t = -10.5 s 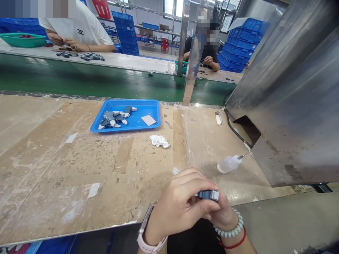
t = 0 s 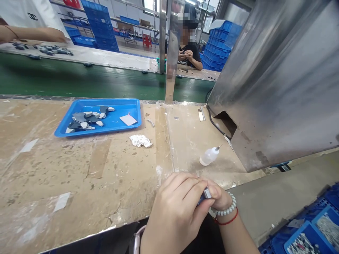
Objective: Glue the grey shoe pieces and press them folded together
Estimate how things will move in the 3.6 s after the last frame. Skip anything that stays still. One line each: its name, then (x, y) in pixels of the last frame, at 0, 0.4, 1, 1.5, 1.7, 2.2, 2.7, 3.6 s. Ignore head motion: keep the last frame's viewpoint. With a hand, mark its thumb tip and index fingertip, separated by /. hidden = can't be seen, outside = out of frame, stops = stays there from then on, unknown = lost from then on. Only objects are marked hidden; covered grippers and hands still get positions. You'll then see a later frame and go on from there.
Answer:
grey shoe piece with white ends: (205, 195) (200, 198) (206, 196) (197, 189) (198, 189) (198, 207) (198, 216) (203, 208)
left hand: (211, 194)/(212, 187) (214, 205)/(214, 189) (215, 190)/(208, 182) (196, 177)/(191, 178) (194, 179)/(192, 180) (189, 195)/(180, 215) (201, 221)/(181, 221) (186, 195)/(186, 215)

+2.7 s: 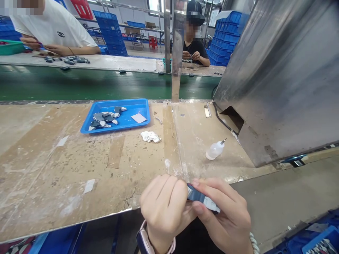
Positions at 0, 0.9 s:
grey shoe piece with white ends: (201, 198) (207, 193)
left hand: (203, 201)/(187, 203) (191, 182)/(192, 199)
right hand: (198, 200)/(193, 189) (195, 191)/(198, 187)

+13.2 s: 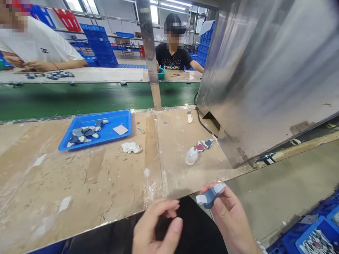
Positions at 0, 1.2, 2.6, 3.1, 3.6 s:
grey shoe piece with white ends: (211, 195) (169, 222) (156, 205) (153, 171) (157, 163)
grey and maroon shoe piece with white ends: (200, 147) (200, 147) (200, 147) (199, 150) (215, 180)
left hand: (183, 224)/(180, 207) (163, 222)/(163, 211) (148, 205)/(147, 199) (151, 171)/(149, 165) (154, 179)/(152, 172)
right hand: (214, 201)/(208, 190) (172, 232)/(170, 219) (192, 203)/(189, 196) (199, 150)/(194, 147) (219, 184)/(208, 177)

